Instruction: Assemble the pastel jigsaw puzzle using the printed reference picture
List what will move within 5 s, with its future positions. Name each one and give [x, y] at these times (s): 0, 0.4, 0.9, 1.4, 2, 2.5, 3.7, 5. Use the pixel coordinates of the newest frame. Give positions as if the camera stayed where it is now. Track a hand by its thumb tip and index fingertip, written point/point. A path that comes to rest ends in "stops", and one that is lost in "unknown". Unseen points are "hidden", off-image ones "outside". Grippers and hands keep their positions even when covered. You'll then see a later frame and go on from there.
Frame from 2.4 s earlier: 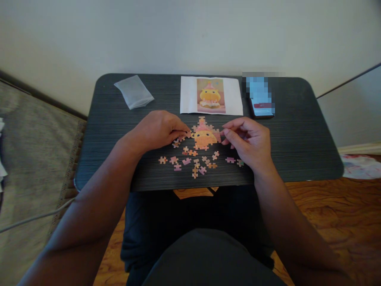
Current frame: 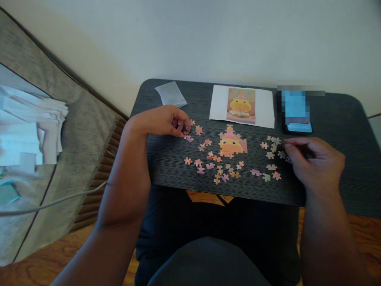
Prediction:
left hand: [184, 138]/[188, 134] [184, 138]/[184, 136] [184, 135]/[181, 134] [189, 132]/[185, 129] unknown

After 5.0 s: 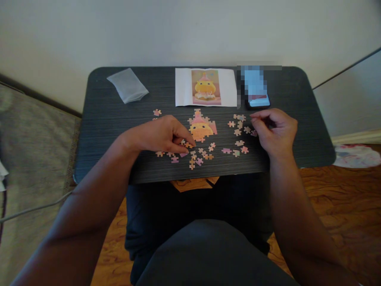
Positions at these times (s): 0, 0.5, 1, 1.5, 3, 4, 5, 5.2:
yellow and tan puzzle piece: [193, 154] [194, 155] [192, 154] [186, 128] [190, 125] stops
left hand: [190, 151]/[193, 149] [191, 155]/[195, 158] [190, 154]/[187, 157] [182, 128]/[182, 130] [185, 125]/[187, 128] stops
right hand: [253, 118]/[252, 119] [253, 119]/[251, 119] [252, 120]/[250, 119] [252, 120]/[251, 120] [201, 130]/[194, 130] [200, 129]/[193, 130] [223, 116]/[217, 117] [218, 124]/[214, 120]

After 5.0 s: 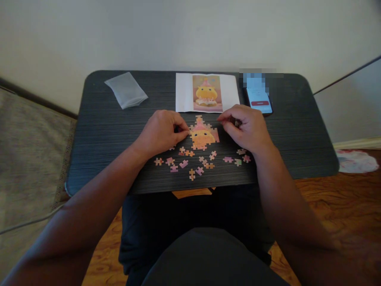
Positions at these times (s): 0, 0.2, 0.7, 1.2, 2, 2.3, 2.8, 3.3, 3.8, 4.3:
peach and pink puzzle piece: [178, 139] [178, 139] [178, 139] [178, 139] [178, 139] [177, 138] [177, 136] [178, 128] [177, 127] [174, 124]
left hand: [187, 131]/[189, 135] [187, 132]/[189, 135] [187, 132]/[189, 135] [187, 132]/[189, 135] [180, 123]/[180, 126] [178, 137]/[177, 133] [177, 139]/[175, 137] [179, 130]/[177, 130] [179, 128]/[178, 127] [175, 125]/[175, 126]
right hand: [225, 123]/[219, 124] [220, 131]/[216, 127] [213, 134]/[207, 128] [213, 135]/[206, 129] [226, 122]/[220, 124] [230, 120]/[224, 122] [228, 122]/[223, 122] [227, 123]/[221, 124] [227, 124]/[222, 124] [231, 120]/[225, 120]

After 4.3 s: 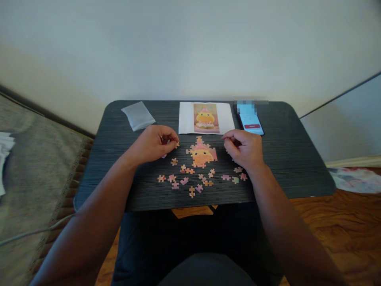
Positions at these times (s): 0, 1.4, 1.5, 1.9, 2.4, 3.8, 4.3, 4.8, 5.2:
left hand: [178, 144]/[178, 145] [177, 146]/[177, 148] [177, 146]/[177, 148] [177, 144]/[177, 147] [175, 135]/[181, 135] [169, 135]/[174, 133] [170, 134]/[175, 132] [171, 135]/[177, 133] [172, 135]/[178, 134]
right hand: [227, 140]/[223, 141] [226, 140]/[221, 141] [226, 140]/[221, 141] [226, 140]/[221, 141] [228, 139]/[223, 141] [230, 140]/[226, 143] [214, 162]/[211, 160] [204, 181]/[203, 177] [204, 181]/[206, 181]

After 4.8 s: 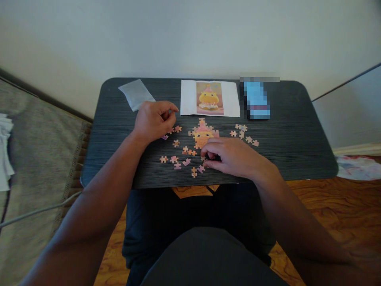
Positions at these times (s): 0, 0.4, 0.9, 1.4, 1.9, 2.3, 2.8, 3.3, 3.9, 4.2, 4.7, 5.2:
pale beige puzzle piece: [203, 158] [204, 159] [204, 140] [200, 136] [185, 122] [190, 127] [191, 127] [192, 128] stops
left hand: [172, 116]/[178, 114] [173, 116]/[179, 116] [184, 123]/[187, 120] [197, 138]/[202, 136] [185, 123]/[186, 120] [190, 126]/[191, 126] [189, 126]/[191, 126] [190, 126]/[192, 125] [189, 128]/[190, 129] [189, 130]/[192, 128] [191, 130]/[192, 130] [189, 130]/[191, 127]
right hand: [206, 163]/[204, 159] [206, 163]/[207, 162] [204, 141]/[207, 139] [201, 136]/[204, 136] [217, 130]/[219, 131] [218, 132]/[219, 133] [217, 132]/[218, 133] [209, 137]/[204, 133] [199, 138]/[195, 137] stops

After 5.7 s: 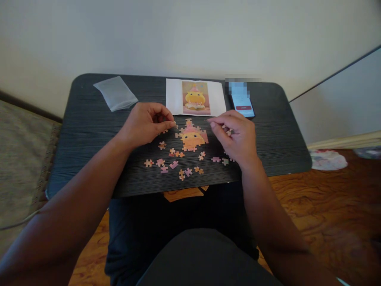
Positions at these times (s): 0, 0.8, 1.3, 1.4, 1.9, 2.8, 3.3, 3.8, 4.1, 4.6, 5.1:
peach and pink puzzle piece: [164, 129] [164, 129] [164, 129] [164, 129] [164, 129] [164, 129] [164, 129] [164, 129] [164, 129] [165, 130] [177, 136]
pale beige puzzle piece: [176, 126] [168, 142] [167, 142] [167, 142] [166, 141] [166, 141] [166, 141] [166, 141] [166, 141] [166, 141] hidden
left hand: [176, 125]/[172, 124] [167, 141]/[168, 140] [166, 140]/[167, 140] [166, 139]/[167, 140] [167, 130]/[165, 131] [167, 129]/[164, 128] [165, 128]/[162, 130] [162, 127]/[161, 128] [162, 123]/[160, 125] [169, 129]/[167, 129] [178, 137]/[178, 137]
right hand: [215, 124]/[207, 125] [238, 136]/[236, 136] [234, 137]/[231, 132] [232, 138]/[229, 131] [232, 138]/[231, 133] [232, 139]/[232, 136] [239, 133]/[237, 135] [241, 132]/[237, 130] stops

